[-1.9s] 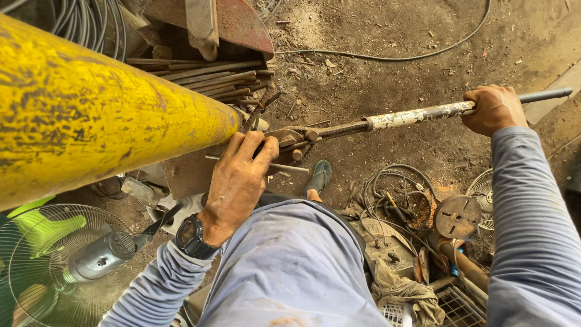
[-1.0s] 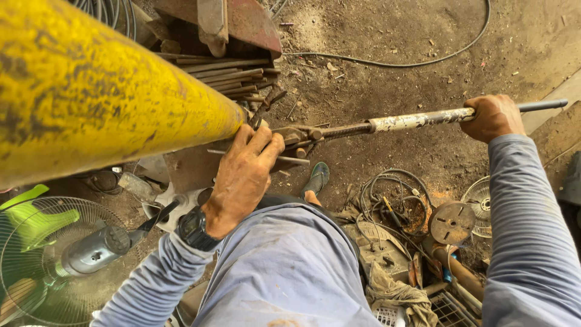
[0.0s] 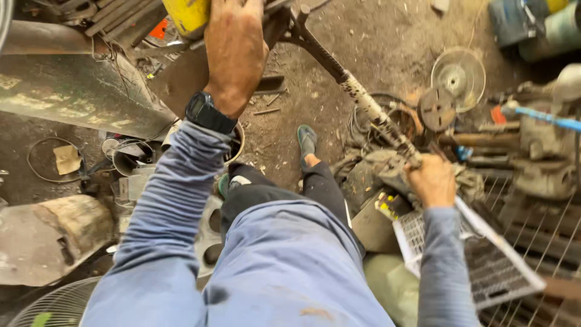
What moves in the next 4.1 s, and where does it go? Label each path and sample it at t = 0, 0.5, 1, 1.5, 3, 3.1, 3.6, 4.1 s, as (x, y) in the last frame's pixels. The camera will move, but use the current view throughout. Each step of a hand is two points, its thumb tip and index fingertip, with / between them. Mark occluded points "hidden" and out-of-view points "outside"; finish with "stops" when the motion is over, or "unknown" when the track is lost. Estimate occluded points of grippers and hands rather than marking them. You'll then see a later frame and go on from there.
long metal bender lever with chipped white paint: (377, 115) (360, 119) (389, 47) (376, 20) outside outside outside (376, 98)
short steel rod: (216, 33) (192, 43) outside outside outside outside outside outside
left hand: (248, 22)/outside (229, 41)/(225, 25) outside outside (255, 9)/outside (253, 10)/outside (246, 7)/outside (234, 1)/outside
right hand: (404, 165)/(411, 163) (387, 161)/(396, 163) (423, 43)/(433, 44) outside/(420, 4) outside outside outside (409, 136)/(416, 141)

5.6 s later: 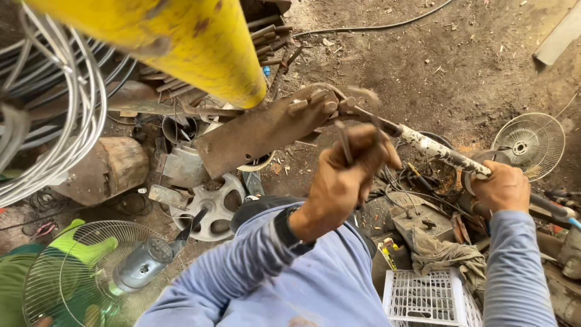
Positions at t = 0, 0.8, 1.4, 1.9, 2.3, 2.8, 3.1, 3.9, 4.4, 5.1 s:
long metal bender lever with chipped white paint: (443, 153) (443, 141) (442, 79) (439, 56) (437, 56) (442, 53) (450, 70) (356, 214) (427, 160) (430, 75)
short steel rod: (345, 145) (308, 174) (321, 90) (327, 93) (328, 92) (330, 90) (328, 94) (325, 87) (322, 82) (325, 82)
left hand: (372, 156)/(382, 142) (290, 185)/(308, 169) (308, 129)/(330, 96) (308, 136)/(332, 106) (312, 107)/(320, 82) (311, 99)/(319, 79) (306, 103)/(316, 81) (294, 110)/(298, 89) (299, 100)/(305, 81) (311, 65)/(320, 32)
right hand: (478, 171)/(480, 183) (480, 153)/(483, 163) (491, 71)/(494, 76) (484, 38)/(482, 42) (476, 39)/(473, 32) (480, 43)/(479, 41) (493, 68)/(492, 66) (360, 272)/(365, 277) (461, 175)/(466, 182) (474, 66)/(481, 67)

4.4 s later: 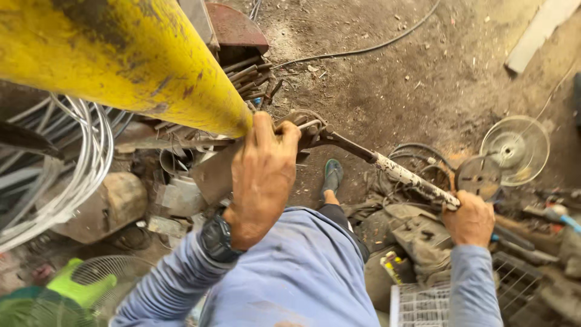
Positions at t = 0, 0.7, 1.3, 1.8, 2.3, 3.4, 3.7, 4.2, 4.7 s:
long metal bender lever with chipped white paint: (416, 182) (411, 98) (406, 82) (404, 80) (406, 81) (428, 147) (391, 208) (367, 220) (392, 197)
short steel rod: (304, 126) (308, 122) (310, 119) (330, 108) (327, 115) (325, 130) (318, 162) (304, 164) (346, 167)
left hand: (283, 144)/(287, 126) (291, 116)/(296, 90) (359, 109)/(358, 92) (298, 131)/(307, 105) (301, 133)/(299, 112) (299, 130)/(294, 122) (285, 141)/(288, 133) (300, 186)/(301, 173) (325, 205)/(333, 194)
right hand: (450, 195)/(455, 202) (451, 89)/(458, 90) (448, 70)/(451, 72) (446, 61)/(455, 63) (444, 66)/(451, 68) (464, 176)/(468, 176) (414, 253)/(417, 257) (378, 268)/(384, 272) (410, 231)/(419, 230)

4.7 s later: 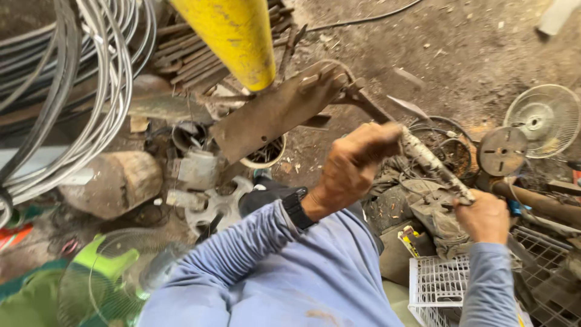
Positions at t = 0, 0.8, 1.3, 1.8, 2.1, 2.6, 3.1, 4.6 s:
long metal bender lever with chipped white paint: (434, 163) (456, 141) (455, 137) (451, 136) (451, 135) (451, 138) (454, 139) (460, 111)
bunch of short steel rods: hidden hidden hidden hidden hidden hidden (268, 150) (338, 80)
left hand: (379, 153)/(390, 138) (225, 109)/(239, 95) (256, 32)/(262, 11) (247, 31)/(256, 2) (243, 30)/(249, 3) (237, 28)/(238, 7) (267, 166)/(277, 139) (329, 93)/(323, 83)
right hand: (454, 198)/(464, 198) (487, 162)/(494, 169) (484, 158)/(491, 163) (486, 156)/(492, 165) (486, 155)/(493, 164) (487, 154)/(495, 167) (490, 158)/(500, 166) (507, 116)/(512, 125)

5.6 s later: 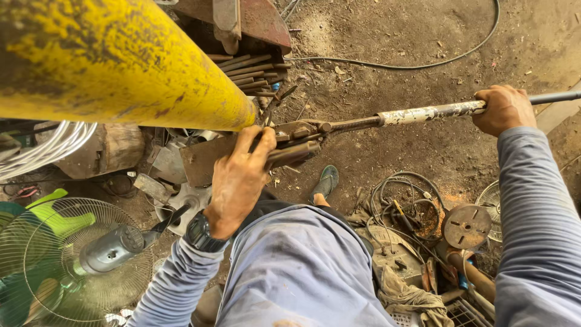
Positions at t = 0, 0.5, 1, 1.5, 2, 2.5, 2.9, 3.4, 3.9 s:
long metal bender lever with chipped white paint: (434, 113) (434, 115) (439, 116) (456, 152) (320, 241) (379, 238) (414, 188) (421, 154) (426, 147)
bunch of short steel rods: (283, 155) (287, 144) (292, 143) (297, 141) (285, 154) (274, 167) (290, 138) (299, 97) (312, 101)
left hand: (264, 165)/(271, 132) (274, 154)/(281, 138) (277, 150)/(283, 139) (273, 141)/(282, 135) (280, 131)/(276, 129) (252, 161)/(259, 153) (272, 141)/(283, 120) (275, 120)/(287, 79) (290, 114)/(303, 76)
right hand: (475, 112)/(477, 107) (476, 113)/(478, 112) (474, 117)/(479, 113) (482, 173)/(490, 169) (305, 298)/(310, 304) (384, 273)/(392, 274) (442, 212)/(445, 216) (464, 169)/(466, 175) (470, 153)/(475, 161)

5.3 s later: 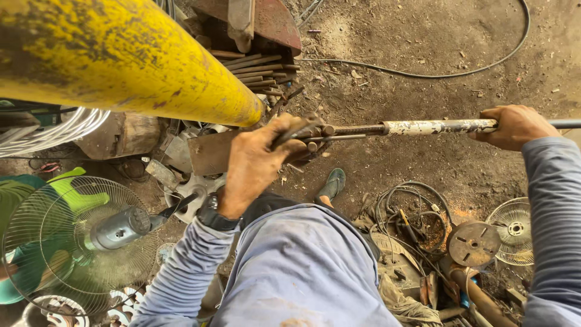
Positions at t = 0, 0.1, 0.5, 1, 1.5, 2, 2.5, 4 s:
long metal bender lever with chipped white paint: (440, 126) (441, 127) (447, 132) (432, 191) (327, 238) (355, 246) (369, 246) (435, 117)
bunch of short steel rods: (292, 136) (300, 139) (291, 122) (275, 116) (263, 111) (278, 175) (266, 198) (287, 126)
left hand: (295, 144)/(294, 119) (300, 143)/(301, 117) (296, 138)/(295, 116) (285, 127)/(281, 107) (280, 126)/(275, 106) (283, 185)/(288, 171) (249, 201)/(266, 197) (280, 136)/(295, 122)
right hand: (474, 136)/(481, 126) (473, 137)/(482, 126) (490, 139)/(493, 136) (453, 237)/(463, 241) (312, 292)/(319, 296) (350, 287)/(359, 289) (370, 283)/(379, 284) (479, 123)/(482, 120)

